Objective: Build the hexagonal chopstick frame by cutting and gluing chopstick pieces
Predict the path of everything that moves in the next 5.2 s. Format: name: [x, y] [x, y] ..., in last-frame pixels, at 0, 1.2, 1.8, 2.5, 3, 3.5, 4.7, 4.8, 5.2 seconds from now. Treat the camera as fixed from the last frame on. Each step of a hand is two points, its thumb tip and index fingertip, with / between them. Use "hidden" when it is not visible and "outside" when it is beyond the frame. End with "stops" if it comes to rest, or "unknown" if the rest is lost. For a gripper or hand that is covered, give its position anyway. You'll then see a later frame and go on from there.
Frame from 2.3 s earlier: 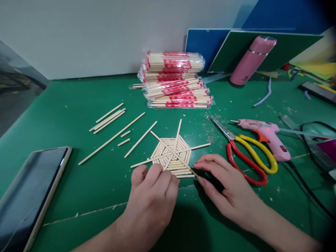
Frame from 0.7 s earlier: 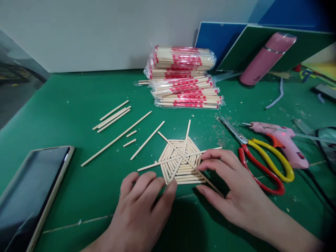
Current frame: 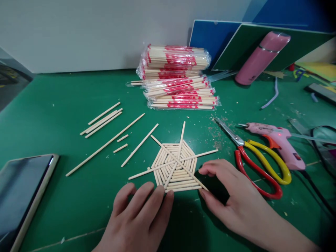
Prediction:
left hand: [164, 208]/[173, 200] [164, 207]/[174, 199] [162, 208]/[172, 198] [168, 209]/[174, 200] [167, 207]/[176, 191] [165, 200]/[172, 194] [173, 195]/[180, 179] [172, 193]/[180, 179] [172, 191]/[180, 176]
right hand: [208, 190]/[200, 176] [209, 187]/[200, 172] [209, 188]/[199, 172] [197, 189]/[193, 173] [198, 190]/[194, 173] [196, 190]/[194, 171] [190, 189]/[182, 158] [190, 189]/[182, 157] [189, 187]/[184, 154]

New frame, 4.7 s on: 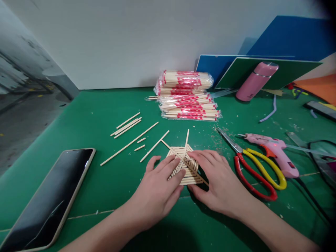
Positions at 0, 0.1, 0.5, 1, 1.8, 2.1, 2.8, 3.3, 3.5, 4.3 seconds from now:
left hand: [181, 185]/[186, 174] [180, 184]/[186, 174] [180, 183]/[187, 172] [180, 183]/[187, 175] [180, 180]/[185, 175] [179, 184]/[183, 160] [155, 164]/[155, 176] [156, 167]/[155, 153] [169, 176]/[172, 166] [177, 182]/[183, 179]

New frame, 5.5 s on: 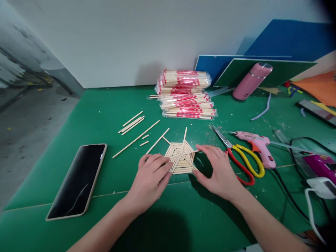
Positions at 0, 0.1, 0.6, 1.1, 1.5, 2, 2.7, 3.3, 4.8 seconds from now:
left hand: [170, 173]/[175, 167] [170, 174]/[174, 170] [174, 173]/[176, 171] stops
right hand: [197, 171]/[196, 149] [201, 172]/[198, 156] [197, 173]/[196, 171] stops

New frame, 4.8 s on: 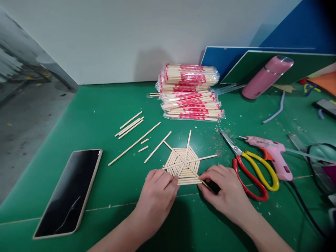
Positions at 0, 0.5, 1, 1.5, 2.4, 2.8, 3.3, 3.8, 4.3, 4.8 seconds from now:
medium-length cut wooden chopstick piece: [158, 147] [158, 147] [158, 147] [160, 143] [176, 176] [177, 176] [180, 179] [180, 179] [180, 178] [139, 154]
left hand: [177, 186]/[180, 183] [175, 186]/[179, 182] [163, 165]/[162, 161] [157, 146]/[156, 152] [176, 188]/[181, 178] [179, 186]/[178, 184] [179, 184]/[179, 184] [180, 184]/[179, 186] [179, 185]/[178, 186] [152, 172]/[154, 161]
right hand: [201, 184]/[201, 183] [202, 186]/[201, 185] [208, 183]/[208, 175] [214, 181]/[211, 176] [201, 188]/[198, 176] [201, 184]/[199, 179] [201, 184]/[199, 179] [200, 184]/[199, 180] [200, 184]/[199, 180] [230, 174]/[226, 166]

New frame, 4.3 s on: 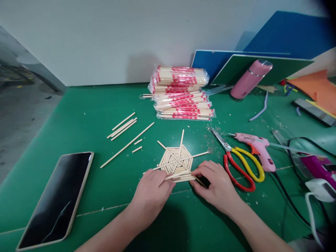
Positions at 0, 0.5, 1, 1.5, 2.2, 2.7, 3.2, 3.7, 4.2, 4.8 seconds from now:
medium-length cut wooden chopstick piece: [174, 176] [132, 154] [171, 185] [166, 175] [177, 195] [178, 186] [180, 184] stops
left hand: [173, 183]/[173, 184] [145, 171]/[148, 160] [168, 189]/[175, 182] [166, 181]/[170, 175] [166, 199]/[170, 195] [163, 191]/[164, 191] [159, 192]/[161, 195] [155, 191]/[159, 194] [155, 193]/[159, 193] [165, 187]/[166, 190]
right hand: [193, 180]/[192, 177] [220, 168]/[216, 162] [246, 162]/[236, 163] [241, 164]/[242, 159] [197, 193]/[191, 190] [199, 187]/[193, 181] [204, 185]/[200, 176] [202, 185]/[198, 178] stops

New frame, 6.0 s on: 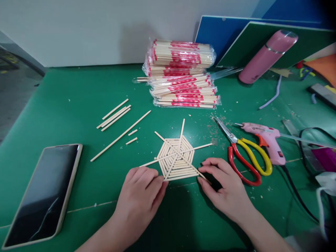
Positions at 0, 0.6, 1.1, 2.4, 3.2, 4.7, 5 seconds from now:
left hand: [163, 180]/[164, 185] [164, 181]/[163, 185] [164, 181]/[163, 186] [163, 183]/[164, 187] [161, 182]/[162, 190] [160, 183]/[163, 188] [159, 187]/[161, 194]

